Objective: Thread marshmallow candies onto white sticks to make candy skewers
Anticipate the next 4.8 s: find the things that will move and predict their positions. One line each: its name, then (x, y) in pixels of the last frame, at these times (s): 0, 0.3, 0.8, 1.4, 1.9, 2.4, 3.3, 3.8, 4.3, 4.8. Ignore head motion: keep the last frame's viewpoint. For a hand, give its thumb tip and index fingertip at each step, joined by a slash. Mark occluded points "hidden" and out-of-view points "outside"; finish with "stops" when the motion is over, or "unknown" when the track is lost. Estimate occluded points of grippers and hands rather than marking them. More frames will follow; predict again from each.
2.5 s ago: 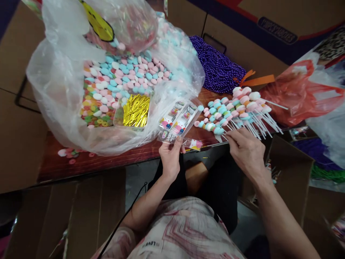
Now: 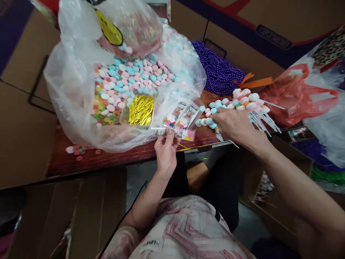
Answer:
pastel marshmallow skewer: (210, 123) (215, 129) (210, 142) (205, 144) (197, 141) (194, 140) (191, 139) (190, 140) (193, 136) (191, 138)
clear printed candy wrapper: (176, 133) (175, 131) (182, 129) (183, 130) (184, 129) (186, 129) (185, 131) (186, 131) (192, 131) (190, 134)
left hand: (174, 130)/(170, 131) (173, 125)/(171, 126) (181, 123)/(178, 126) (182, 125)/(179, 126) (188, 128)/(185, 127) (194, 129)/(191, 130) (196, 131)/(193, 133) (191, 128)/(194, 133) (204, 138)/(204, 140) (198, 131)/(198, 136)
right hand: (218, 119)/(216, 123) (231, 139)/(229, 141) (228, 155)/(225, 154) (224, 157)/(221, 156) (213, 156)/(210, 156) (207, 156)/(203, 159) (202, 154)/(199, 158) (198, 155)/(195, 158) (201, 151)/(197, 154) (199, 150)/(196, 153)

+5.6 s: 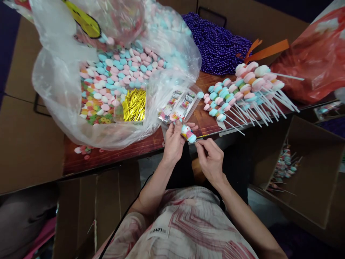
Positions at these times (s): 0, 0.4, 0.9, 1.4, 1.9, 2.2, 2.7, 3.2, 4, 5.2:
pastel marshmallow skewer: (185, 132) (185, 132) (186, 131) (186, 130) (188, 131) (187, 132) (186, 132) (187, 133) (190, 132) (195, 134)
clear printed candy wrapper: (180, 124) (180, 125) (181, 126) (182, 125) (183, 126) (182, 126) (183, 127) (184, 128) (188, 127) (192, 128)
left hand: (181, 117)/(185, 122) (179, 117)/(185, 123) (183, 120)/(187, 125) (182, 118)/(186, 121) (186, 118)/(186, 123) (181, 117)/(184, 121) (178, 120)/(184, 121) (181, 120)/(187, 123) (189, 122)/(190, 126) (198, 125)/(198, 129)
right hand: (198, 143)/(194, 147) (196, 143)/(193, 147) (195, 143)/(192, 148) (198, 144)/(195, 150) (199, 143)/(197, 145) (197, 145)/(194, 137) (196, 147)/(192, 136) (196, 146)/(191, 137) (198, 150)/(192, 140) (204, 142)/(199, 144)

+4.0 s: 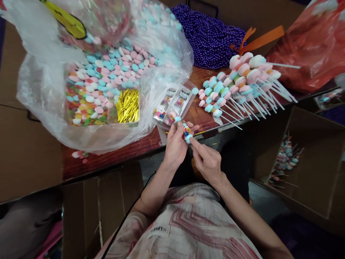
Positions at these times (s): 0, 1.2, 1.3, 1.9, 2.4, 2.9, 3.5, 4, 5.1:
pastel marshmallow skewer: (185, 129) (189, 131) (189, 131) (190, 131) (192, 126) (190, 122) (189, 120) (183, 119) (149, 122)
clear printed candy wrapper: (182, 125) (187, 125) (187, 126) (188, 125) (190, 123) (190, 121) (188, 118) (183, 119) (149, 120)
left hand: (183, 119)/(185, 123) (192, 122)/(192, 126) (194, 123)/(194, 127) (193, 123)/(190, 129) (200, 124)/(196, 128) (200, 127)/(201, 131) (195, 132)/(202, 131) (192, 132)/(198, 134) (153, 134)/(154, 137)
right hand: (194, 147)/(187, 137) (199, 139)/(194, 141) (199, 139)/(197, 142) (203, 138)/(201, 136) (203, 151)/(197, 144) (201, 143)/(197, 146) (197, 144)/(195, 151) (191, 147)/(189, 153) (179, 133)/(178, 136)

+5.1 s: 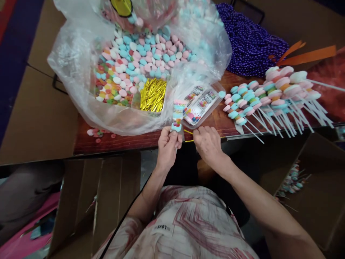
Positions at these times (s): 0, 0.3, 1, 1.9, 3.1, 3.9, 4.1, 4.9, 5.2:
pastel marshmallow skewer: (177, 117) (181, 108) (180, 97) (198, 106) (227, 124) (226, 116) (228, 124) (292, 152) hidden
clear printed candy wrapper: (178, 115) (182, 106) (181, 95) (199, 104) (229, 123) (227, 114) (229, 121) (294, 150) hidden
gold twist tie: (188, 132) (188, 132) hidden (189, 123) (209, 136) (216, 136) (213, 142) (271, 167) hidden
left hand: (179, 130)/(177, 133) (182, 120)/(179, 126) (182, 109)/(178, 115) (193, 122)/(188, 123) (216, 133)/(211, 133) (223, 133)/(215, 136) (222, 127)/(225, 134) (239, 132)/(238, 136) (203, 105)/(206, 106)
right hand: (198, 134)/(195, 136) (203, 128)/(202, 130) (193, 130)/(192, 132) (195, 123)/(197, 127) (216, 136)/(214, 137) (221, 138)/(215, 139) (226, 141)/(222, 144) (273, 170)/(266, 170) (300, 175)/(302, 175)

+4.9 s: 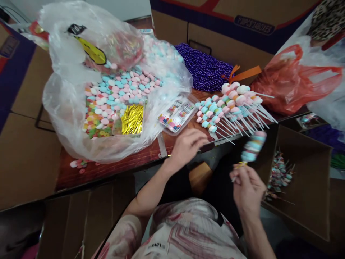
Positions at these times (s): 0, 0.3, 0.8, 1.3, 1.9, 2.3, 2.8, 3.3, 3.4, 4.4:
clear printed candy wrapper: hidden (177, 113) (175, 114) (190, 135) (185, 140) (186, 140) (186, 140) (184, 133) (183, 132) (173, 126)
pastel marshmallow skewer: hidden hidden hidden hidden hidden hidden hidden (217, 113) (218, 113) (206, 134)
left hand: (205, 139)/(206, 142) (178, 120)/(181, 120) (174, 112)/(174, 110) (195, 136)/(191, 134) (188, 137)/(184, 141) (181, 137)/(180, 140) (183, 135)/(180, 138) (177, 126)/(175, 129) (176, 124)/(174, 128) (165, 120)/(166, 124)
right hand: (242, 167)/(239, 167) (269, 166)/(272, 166) (207, 154)/(204, 154) (197, 140)/(196, 143) (199, 140)/(201, 147) (204, 141)/(203, 153) (205, 139)/(205, 151) (222, 120)/(221, 129) (225, 117)/(225, 121) (223, 146)/(219, 147)

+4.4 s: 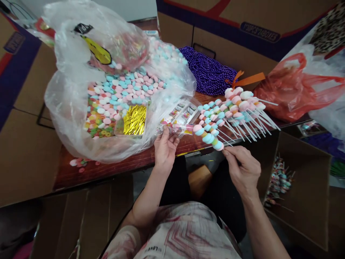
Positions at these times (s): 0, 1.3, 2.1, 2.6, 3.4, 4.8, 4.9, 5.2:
clear printed candy wrapper: (176, 129) (173, 132) (174, 135) (177, 135) (176, 133) (95, 131) (97, 129) (113, 123)
pastel marshmallow skewer: (209, 138) (191, 145) (184, 144) (184, 143) (176, 133) (97, 133) (98, 131) (114, 125)
left hand: (168, 123)/(168, 127) (166, 126)/(168, 130) (178, 133)/(178, 134) (181, 134)/(182, 135) (185, 141)/(187, 141) (105, 143)/(112, 147) (108, 142)/(114, 144) (117, 137)/(119, 140)
right hand: (225, 151)/(221, 152) (208, 156)/(204, 158) (199, 158)/(197, 160) (195, 156)/(195, 162) (188, 156)/(187, 163) (129, 115)/(126, 116) (127, 111)/(124, 112) (126, 98)/(129, 95)

